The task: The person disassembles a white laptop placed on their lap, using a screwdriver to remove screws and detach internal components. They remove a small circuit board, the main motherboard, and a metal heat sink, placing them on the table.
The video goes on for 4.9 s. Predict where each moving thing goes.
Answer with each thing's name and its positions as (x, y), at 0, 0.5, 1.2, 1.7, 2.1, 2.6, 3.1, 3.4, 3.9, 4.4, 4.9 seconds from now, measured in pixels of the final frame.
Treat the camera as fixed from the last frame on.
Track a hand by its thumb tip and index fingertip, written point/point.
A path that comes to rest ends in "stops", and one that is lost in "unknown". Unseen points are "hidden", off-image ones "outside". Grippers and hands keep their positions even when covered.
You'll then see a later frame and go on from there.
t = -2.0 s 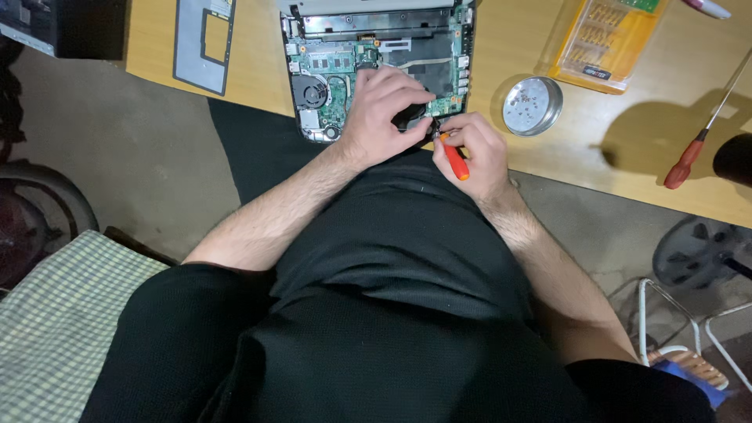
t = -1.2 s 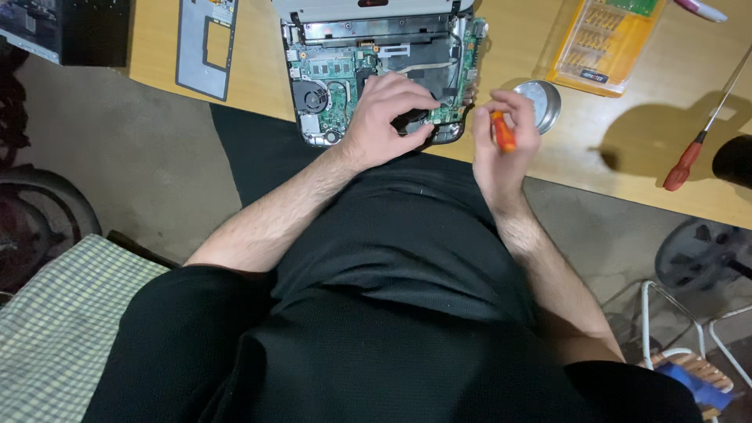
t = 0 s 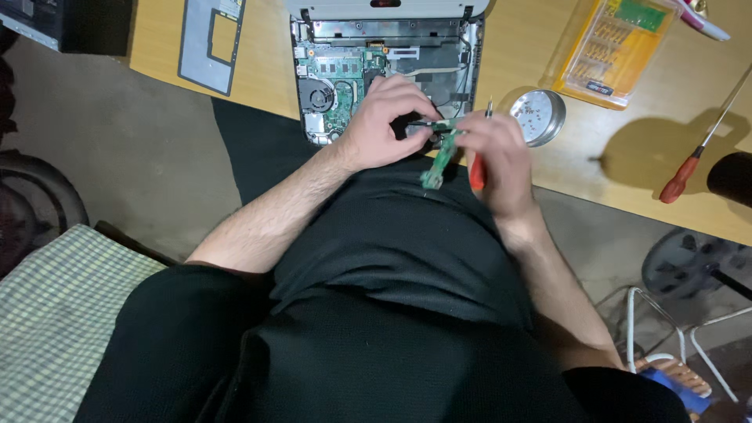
orange-handled screwdriver: (478, 162) (471, 165) (473, 159) (465, 152) (462, 156) (462, 155) (463, 156) (463, 156) (465, 156) (468, 153) (475, 155)
small green L-shaped circuit board: (443, 153) (426, 145) (420, 152) (423, 158) (425, 163) (423, 161) (423, 165) (424, 166) (423, 165) (428, 158) (442, 157)
left hand: (431, 129)/(435, 119) (433, 125)/(432, 121) (438, 126)/(434, 119) (438, 130)/(432, 120) (438, 136)/(431, 126) (437, 133)/(432, 123) (451, 127)/(440, 128) (459, 117)/(446, 128) (441, 136)/(446, 116) (426, 114)/(428, 102) (441, 144)/(447, 126)
right hand: (463, 145)/(457, 138) (455, 135)/(450, 128) (458, 130)/(447, 130) (457, 130)/(446, 133) (449, 133)/(443, 136) (445, 133)/(443, 135) (445, 133)/(448, 138) (449, 131)/(454, 141) (451, 131)/(452, 138) (460, 129)/(453, 137) (447, 137)/(456, 139)

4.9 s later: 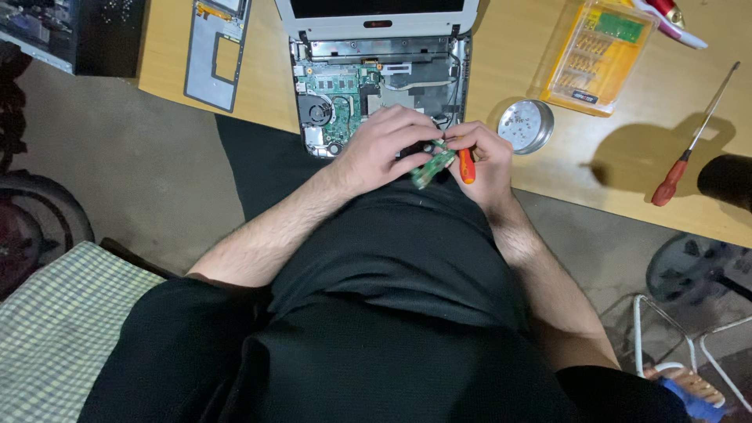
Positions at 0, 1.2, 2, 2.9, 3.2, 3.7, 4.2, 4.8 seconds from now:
orange-handled screwdriver: (466, 163) (449, 158) stops
small green L-shaped circuit board: (435, 166) (229, 80) (235, 57) (220, 53) (220, 50) (226, 74) (220, 76) (224, 72)
left hand: (433, 153)/(439, 136) (243, 121)/(234, 108) (235, 94)/(222, 74) (224, 85)/(214, 76) (225, 81)/(211, 75) (230, 113)/(196, 99) (224, 114)/(186, 94) (227, 112)/(192, 92)
right hand: (439, 147)/(448, 149) (419, 140)/(430, 140) stops

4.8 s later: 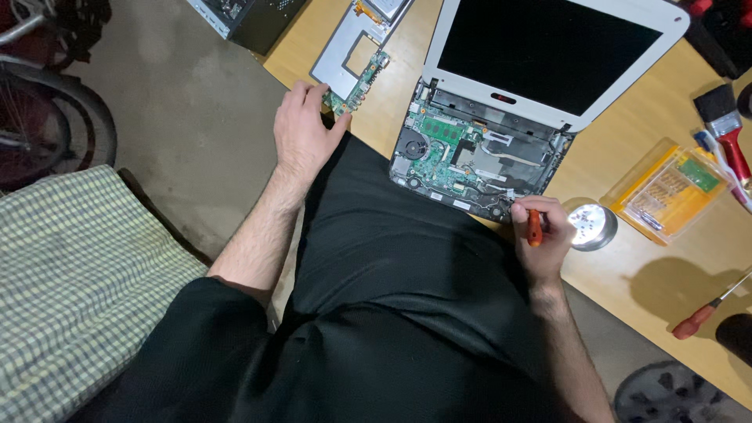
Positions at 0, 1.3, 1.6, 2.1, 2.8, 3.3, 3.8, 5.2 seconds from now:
orange-handled screwdriver: (533, 226) (565, 230) (549, 213) (540, 203) (546, 199) (549, 220) (534, 217) (500, 212)
opened white laptop: (495, 113) (495, 113) (495, 113) (494, 127) (499, 129) stops
left hand: (346, 116)/(326, 90) (439, 190)/(439, 164) (435, 189)/(434, 159) (402, 177)/(399, 133) (421, 191)/(412, 130) (428, 190)/(456, 186) (480, 197)/(482, 175) (485, 200)/(489, 180)
right hand: (515, 202)/(520, 205) (566, 210)/(562, 205) (531, 201)/(570, 200) (537, 191)/(545, 195) (525, 195)/(559, 187) (539, 203)/(554, 197) (511, 202)/(531, 203) (492, 191)/(501, 200)

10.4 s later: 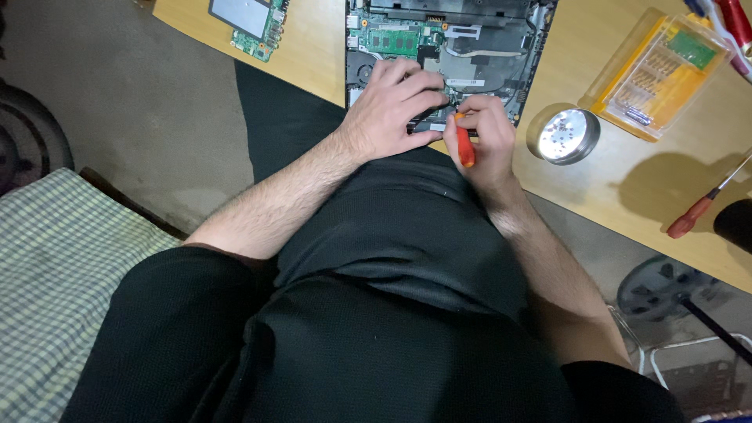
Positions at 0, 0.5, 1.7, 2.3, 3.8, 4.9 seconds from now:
orange-handled screwdriver: (464, 140) (474, 137) (468, 135) (468, 137) (462, 120) (443, 116)
left hand: (442, 132)/(442, 100) (420, 127)/(422, 103) (426, 125)/(430, 109) (420, 122)/(424, 111) (420, 129)/(423, 113) (421, 130)/(418, 119)
right hand: (451, 113)/(461, 123) (456, 111)/(472, 121) (439, 114)/(455, 122) (440, 116)/(453, 125) (435, 115)/(458, 102) (430, 113)/(436, 102)

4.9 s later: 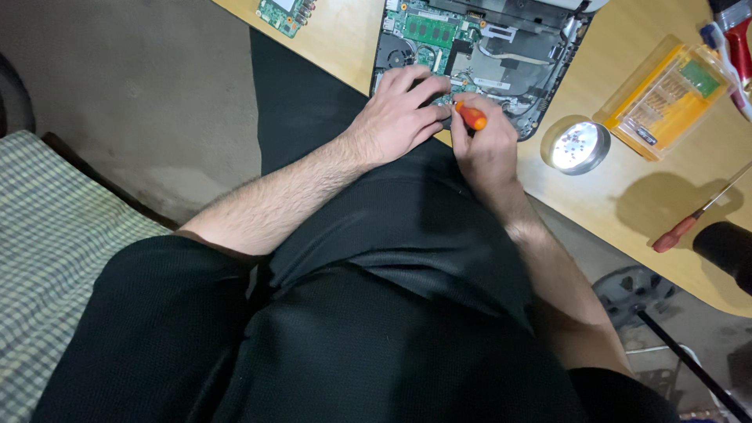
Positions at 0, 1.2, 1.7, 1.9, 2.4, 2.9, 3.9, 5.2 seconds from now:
orange-handled screwdriver: (470, 115) (501, 115) (497, 115) (502, 117) (491, 119) (528, 122) (554, 143) (554, 133)
short black cable with connectors: hidden hidden hidden hidden hidden (480, 99) (501, 105) outside
left hand: (444, 127)/(442, 115) (439, 126)/(446, 110) (443, 125)/(444, 110) (439, 126)/(446, 111) (442, 126)/(445, 112) (443, 124)/(446, 109) (483, 98)/(480, 92) (382, 69)/(373, 53)
right hand: (456, 111)/(465, 100) (471, 106)/(490, 103) (470, 104)/(490, 104) (470, 104)/(495, 105) (463, 108)/(486, 108) (489, 109)/(523, 110) (519, 133)/(554, 134) (522, 117)/(551, 120)

